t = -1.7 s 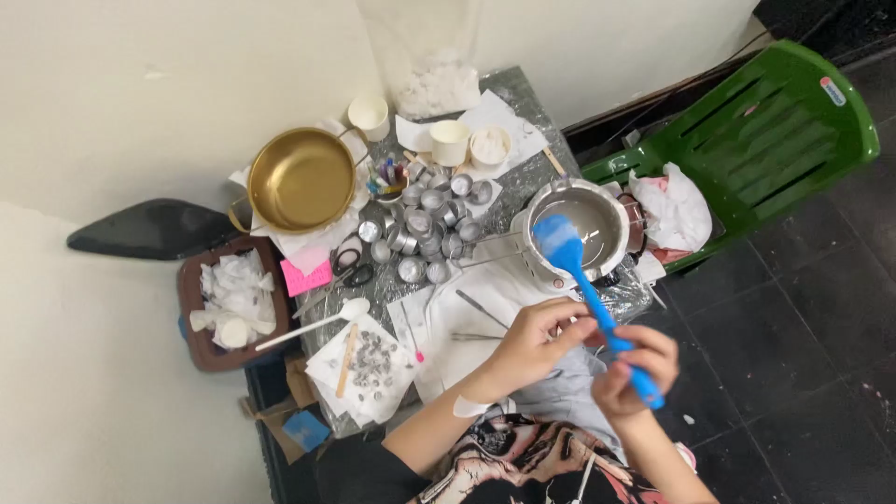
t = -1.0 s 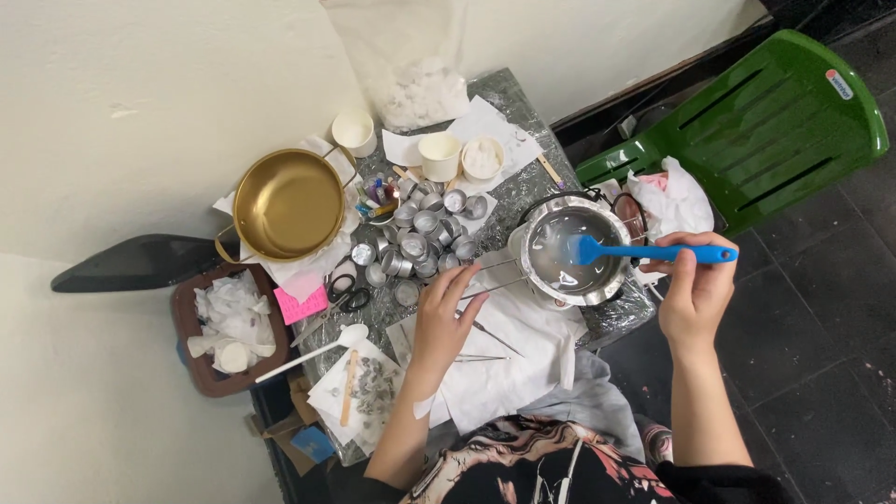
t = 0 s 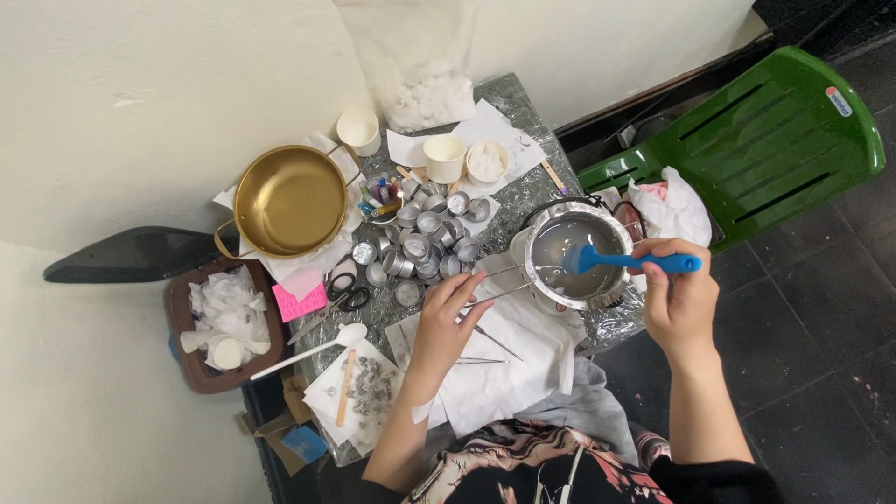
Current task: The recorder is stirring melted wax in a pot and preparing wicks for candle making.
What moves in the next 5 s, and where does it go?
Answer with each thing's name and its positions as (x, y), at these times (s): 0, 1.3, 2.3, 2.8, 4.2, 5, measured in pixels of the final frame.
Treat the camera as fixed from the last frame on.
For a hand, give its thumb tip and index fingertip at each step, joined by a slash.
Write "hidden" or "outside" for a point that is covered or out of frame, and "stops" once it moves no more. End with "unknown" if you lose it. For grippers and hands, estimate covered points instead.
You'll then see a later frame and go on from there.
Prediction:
blue silicone spatula: (633, 262) (638, 252) (652, 245) (650, 247) (662, 252) (634, 253)
right hand: (648, 259)/(661, 248) (653, 247)/(664, 236) (677, 220)/(697, 228) (672, 238)/(696, 241) (700, 246)/(707, 229) (690, 249)/(692, 238)

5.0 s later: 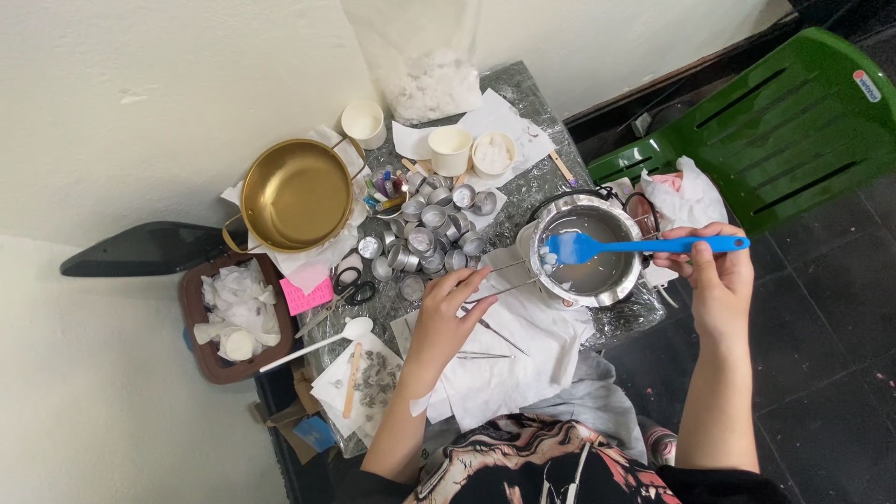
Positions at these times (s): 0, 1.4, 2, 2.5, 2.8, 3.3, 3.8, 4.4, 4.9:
blue silicone spatula: (641, 246) (583, 273) (542, 227) (553, 210) (553, 205) (552, 218) (550, 217) (543, 217) (542, 218)
metal tweezers: (484, 354) (484, 354) (470, 347) (567, 335) (569, 328) (574, 329) (572, 325) (654, 287) (617, 270)
left hand: (495, 302)/(489, 270) (578, 280)/(592, 254) (558, 241)/(556, 223) (567, 222)/(554, 213) (567, 204)/(555, 198) (557, 204)/(542, 191) (549, 200)/(538, 203) (537, 199)/(535, 198) (533, 199)/(533, 200)
right hand: (700, 242)/(703, 231) (578, 286)/(576, 269) (481, 352)/(477, 336) (575, 344)/(567, 329) (580, 337)/(575, 323) (584, 339)/(579, 325) (581, 334)/(575, 320) (654, 301)/(659, 285) (624, 275)/(629, 266)

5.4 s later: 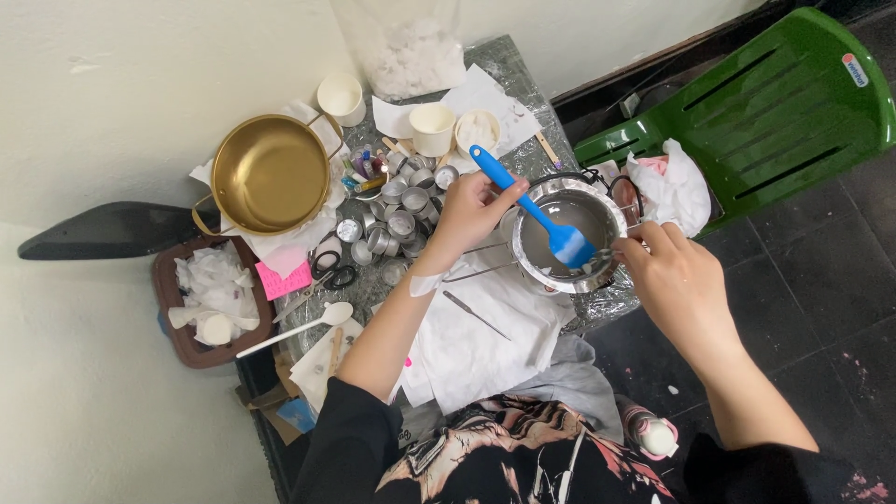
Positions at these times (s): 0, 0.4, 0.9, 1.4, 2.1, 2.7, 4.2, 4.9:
blue silicone spatula: (532, 206) (530, 208) (518, 202) (517, 205) (525, 211) (523, 211) (504, 222) (491, 268)
metal tweezers: (606, 253) (598, 254) (574, 247) (588, 231) (597, 257) (587, 262) (611, 245) (598, 251)
left hand: (523, 187)/(521, 187) (523, 190)/(520, 189) (514, 186)/(510, 182) (516, 189)/(512, 186) (518, 193)/(512, 196) (514, 190)/(513, 193) (496, 217)/(491, 210) (479, 271)/(473, 269)
right hand: (626, 258)/(622, 246) (628, 261)/(617, 252) (593, 252)/(587, 241) (594, 241)/(598, 228) (608, 261)/(609, 248) (597, 267)/(601, 259) (616, 246)/(616, 239) (601, 243)/(605, 241)

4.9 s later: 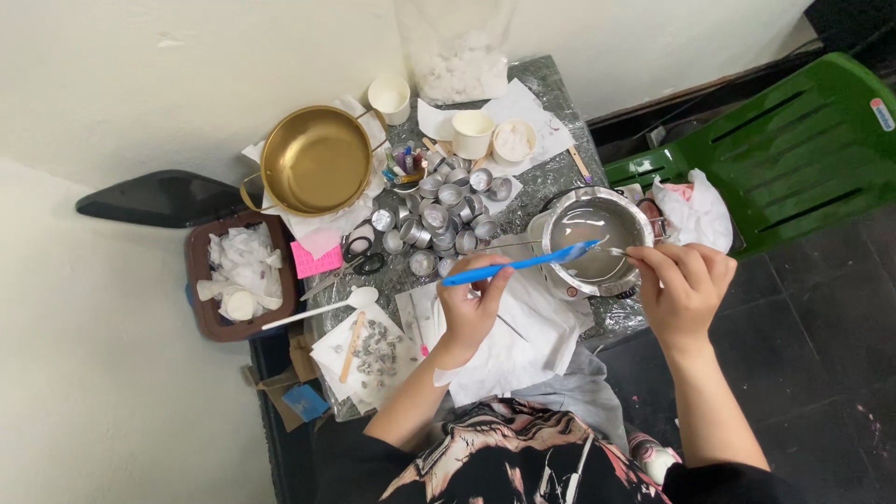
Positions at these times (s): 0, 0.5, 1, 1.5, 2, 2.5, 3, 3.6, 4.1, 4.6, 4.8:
blue silicone spatula: (521, 263) (546, 260) (568, 239) (566, 242) (539, 215) (549, 215) (561, 218) (564, 218) (564, 220) (551, 209) (552, 213)
metal tweezers: (630, 255) (468, 344) (391, 329) (407, 322) (635, 228) (636, 238) (652, 242) (659, 245) (647, 246) (660, 234) (660, 240)
small metal wick tab: (615, 252) (439, 346) (376, 340) hidden hidden hidden hidden hidden hidden hidden hidden
left hand: (509, 265)/(504, 263) (558, 283)/(545, 267) (578, 259)/(574, 240) (581, 260)/(572, 243) (547, 219)/(539, 213) (554, 209)/(540, 215) (561, 206)/(547, 212) (558, 203)/(548, 209) (556, 202)/(548, 206) (552, 203)/(543, 201) (557, 208)/(545, 210)
right hand: (630, 251)/(634, 249) (483, 331)/(482, 334) (394, 330)/(393, 321) (422, 315)/(413, 313) (632, 231)/(640, 225) (640, 243)/(644, 237) (651, 248)/(659, 238) (661, 248)/(666, 242) (653, 246)/(654, 239) (661, 237)/(669, 232) (661, 244)/(664, 238)

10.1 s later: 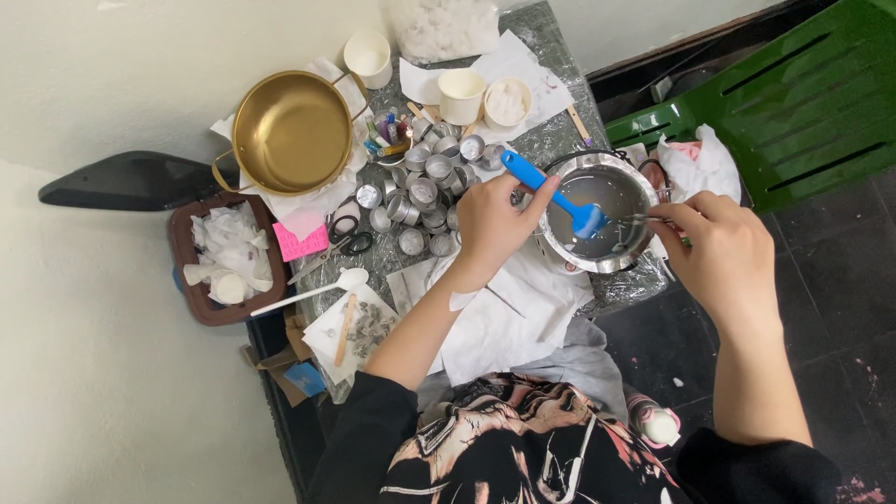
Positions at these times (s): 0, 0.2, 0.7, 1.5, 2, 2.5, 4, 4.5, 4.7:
blue silicone spatula: (552, 195) (548, 192) (548, 193) (535, 195) (542, 224) (518, 221) (569, 237) (554, 232) (543, 208)
metal tweezers: (647, 218) (643, 219) (608, 230) (623, 208) (638, 203) (656, 201) (362, 309) (388, 320) (578, 234)
small metal wick tab: hidden hidden hidden hidden (616, 211) (629, 210) (353, 317) hidden hidden
left hand: (559, 182)/(541, 188) (555, 179)/(538, 187) (555, 181)/(537, 188) (536, 186)/(522, 187) (543, 230)/(534, 223) (499, 223)/(494, 218) (566, 266)/(573, 252) (563, 254)/(564, 235) (550, 224)/(552, 198)
right hand: (652, 227)/(655, 214) (650, 229)/(651, 218) (611, 233)/(617, 225) (626, 205)/(629, 201) (647, 203)/(657, 202) (671, 206)/(678, 205) (366, 310)/(364, 303) (399, 326)/(389, 312) (584, 237)/(588, 231)

